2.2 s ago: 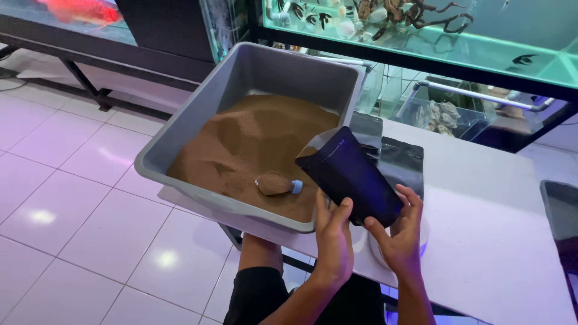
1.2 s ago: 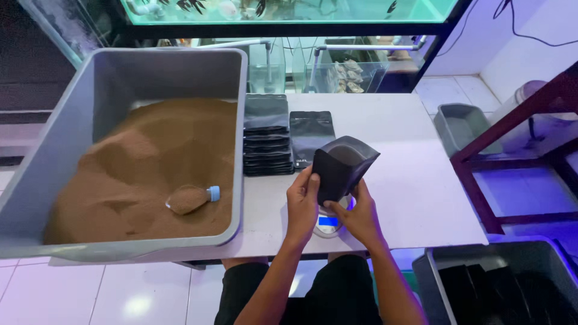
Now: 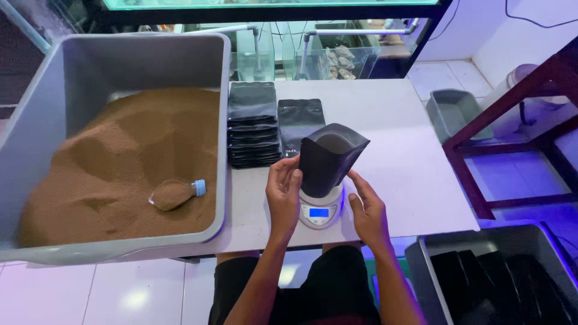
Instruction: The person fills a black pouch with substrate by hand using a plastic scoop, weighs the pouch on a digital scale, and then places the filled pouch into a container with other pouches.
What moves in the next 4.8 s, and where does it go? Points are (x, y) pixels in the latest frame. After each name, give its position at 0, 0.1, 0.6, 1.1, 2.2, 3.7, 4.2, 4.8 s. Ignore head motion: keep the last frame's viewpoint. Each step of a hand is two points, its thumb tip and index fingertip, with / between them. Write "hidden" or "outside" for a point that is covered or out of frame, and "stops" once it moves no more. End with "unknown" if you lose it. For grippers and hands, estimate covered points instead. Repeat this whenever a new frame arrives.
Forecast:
black stand-up pouch: (328, 163) (328, 163) (330, 162) (310, 158) (235, 157) (265, 160) (329, 161) (329, 163)
left hand: (299, 171)/(294, 157) (300, 171)/(295, 159) (304, 173)/(302, 164) (293, 175)/(287, 168) (248, 189)/(237, 167) (259, 184)/(247, 161) (300, 170)/(306, 155) (298, 168)/(299, 148)
right hand: (352, 196)/(350, 172) (350, 196)/(350, 170) (347, 197)/(347, 172) (322, 207)/(348, 167) (282, 187)/(299, 129) (290, 198)/(304, 159) (314, 201)/(333, 168) (335, 190)/(347, 164)

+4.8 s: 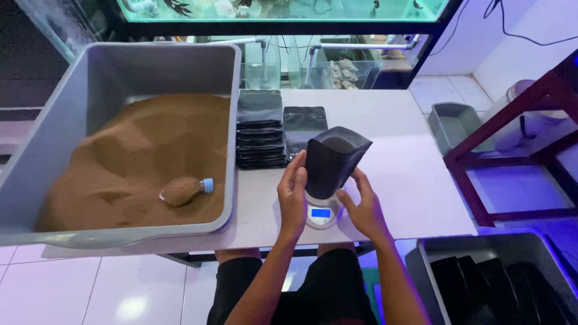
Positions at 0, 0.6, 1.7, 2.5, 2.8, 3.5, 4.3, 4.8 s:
black stand-up pouch: (332, 165) (332, 164) (295, 168) (249, 157) (243, 156) (260, 157) (332, 158) (333, 163)
left hand: (302, 169)/(303, 151) (300, 170)/(299, 153) (281, 183)/(275, 178) (251, 187)/(238, 164) (245, 187)/(236, 161) (258, 183)/(237, 159) (322, 174)/(305, 147) (306, 170)/(297, 145)
right hand: (337, 192)/(349, 168) (355, 201)/(354, 174) (315, 215)/(350, 175) (289, 188)/(310, 135) (282, 184)/(296, 129) (297, 196)/(315, 161) (317, 197)/(337, 174) (350, 186)/(354, 169)

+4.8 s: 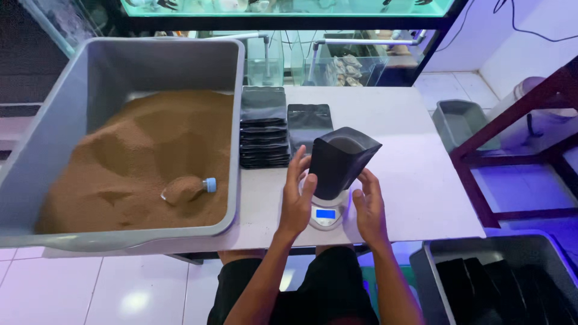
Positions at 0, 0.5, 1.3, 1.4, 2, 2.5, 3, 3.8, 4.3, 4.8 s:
black stand-up pouch: (339, 164) (339, 164) (328, 160) (322, 162) (276, 161) (247, 158) (243, 159) (276, 160) (332, 159) (339, 162)
left hand: (312, 172)/(303, 146) (303, 170)/(296, 153) (302, 173)/(303, 166) (301, 172)/(299, 174) (264, 189)/(257, 169) (251, 191)/(242, 167) (252, 192)/(239, 164) (264, 187)/(250, 161) (301, 171)/(309, 152) (309, 171)/(312, 152)
right hand: (356, 189)/(360, 170) (372, 192)/(364, 177) (336, 205)/(357, 172) (334, 212)/(361, 172) (309, 208)/(346, 163) (283, 188)/(301, 134) (277, 188)/(294, 130) (295, 204)/(317, 162) (317, 196)/(337, 172) (325, 193)/(344, 168)

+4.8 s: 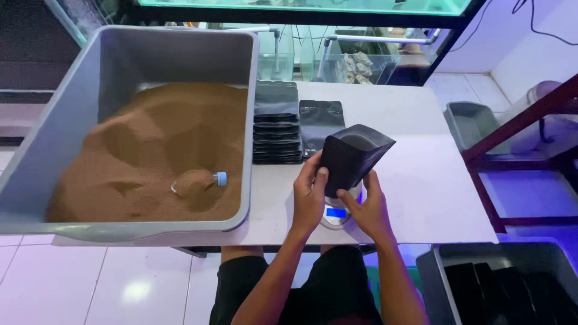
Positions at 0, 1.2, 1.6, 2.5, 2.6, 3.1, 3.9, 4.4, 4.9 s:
black stand-up pouch: (352, 162) (352, 162) (402, 181) (416, 207) (416, 208) (413, 208) (417, 214) stops
left hand: (322, 170)/(325, 151) (321, 171)/(323, 162) (371, 180)/(378, 174) (391, 189)/(396, 187) (405, 202)/(402, 187) (414, 198)/(416, 187) (429, 207)/(429, 200) (420, 203)/(419, 196) (412, 198)/(413, 190)
right hand: (336, 192)/(356, 167) (368, 179)/(370, 171) (416, 197)/(417, 197) (437, 220)/(440, 219) (424, 214)/(437, 203) (424, 208)/(435, 200) (426, 206)/(432, 204) (432, 210)/(440, 209) (445, 214)/(453, 214)

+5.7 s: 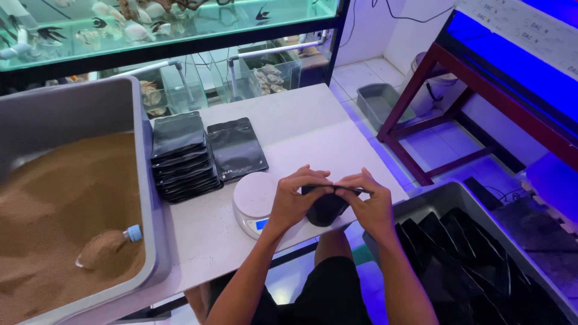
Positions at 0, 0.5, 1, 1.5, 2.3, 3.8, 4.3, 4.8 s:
black stand-up pouch: (329, 203) (334, 198) (397, 218) (448, 252) (437, 258) hidden hidden hidden
left hand: (333, 189)/(331, 185) (329, 189)/(320, 169) (396, 206)/(390, 196) (454, 232)/(449, 223) (424, 276)/(432, 220) (347, 200)/(340, 174) (234, 211)/(227, 199) (199, 228)/(196, 217)
right hand: (333, 191)/(338, 186) (345, 202)/(352, 187) (406, 222)/(411, 215) (461, 251)/(465, 246) (445, 262)/(450, 258) (352, 211)/(360, 179) (237, 185)/(227, 157) (226, 186)/(221, 168)

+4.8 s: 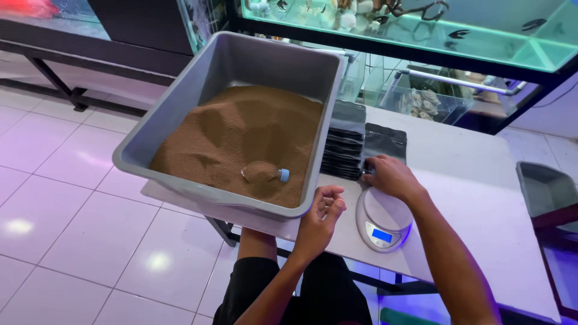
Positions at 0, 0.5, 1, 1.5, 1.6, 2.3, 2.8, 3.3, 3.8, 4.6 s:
black stand-up pouch: (385, 149) (403, 157) (396, 193) (372, 155) (374, 156) (364, 149) (377, 158) (391, 154) (373, 154) (416, 170)
left hand: (342, 201)/(341, 191) (339, 205)/(341, 190) (361, 198)/(360, 198) (392, 187)/(391, 168) (391, 187)/(392, 167) (396, 195)/(387, 161) (410, 195)/(410, 167) (405, 180)/(405, 150) (415, 178)/(423, 145) (373, 137)/(375, 124)
right hand: (363, 180)/(364, 163) (436, 149)/(428, 142) (449, 177)/(472, 165) (379, 206)/(392, 176) (381, 207)/(394, 178) (396, 187)/(394, 178) (418, 196)/(418, 187) (437, 180)/(430, 189) (423, 194)/(417, 175) (431, 205)/(430, 196)

